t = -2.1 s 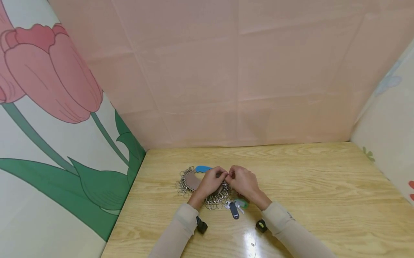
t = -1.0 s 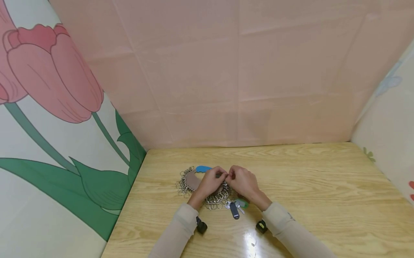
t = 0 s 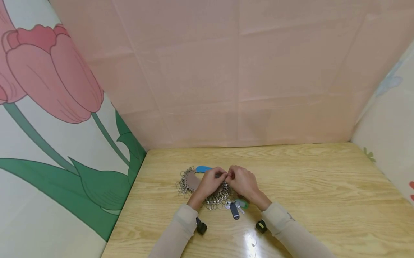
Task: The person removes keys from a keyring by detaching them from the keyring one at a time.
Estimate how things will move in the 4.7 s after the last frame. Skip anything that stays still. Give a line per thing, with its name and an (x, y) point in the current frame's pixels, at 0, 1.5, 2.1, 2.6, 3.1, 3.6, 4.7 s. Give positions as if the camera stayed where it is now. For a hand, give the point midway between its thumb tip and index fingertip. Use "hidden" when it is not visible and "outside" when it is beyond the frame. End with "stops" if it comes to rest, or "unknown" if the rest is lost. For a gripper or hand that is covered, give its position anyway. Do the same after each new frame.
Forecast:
key with green tag: hidden (231, 181) (233, 180) (235, 177) (240, 175) (245, 173) (259, 170)
right hand: (237, 178) (240, 176) (241, 173) (245, 171) (250, 169) (256, 168) (271, 165)

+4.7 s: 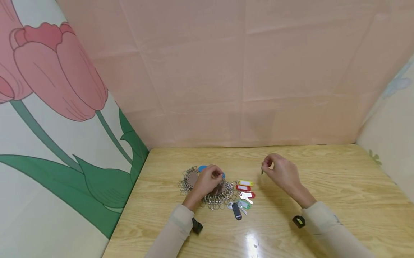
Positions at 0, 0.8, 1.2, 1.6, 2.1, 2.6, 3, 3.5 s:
key with green tag: (263, 171) (272, 169) (278, 168) (283, 168) (286, 169) (290, 172) (290, 172) (294, 175)
right hand: (274, 166) (284, 164) (289, 163) (294, 163) (298, 165) (303, 167) (307, 169) (308, 172)

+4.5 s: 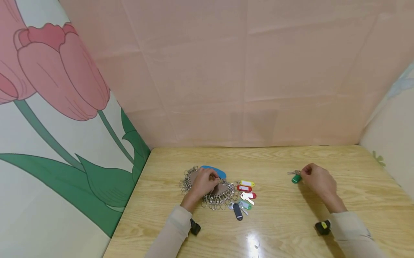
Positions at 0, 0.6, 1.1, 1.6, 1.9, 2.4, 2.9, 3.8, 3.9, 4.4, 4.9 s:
left hand: (227, 179) (229, 177) (233, 178) (237, 179) (239, 180) (242, 182) stops
right hand: (311, 173) (302, 171) (292, 171) (282, 173) (275, 175) (264, 177) (254, 181) (247, 184) stops

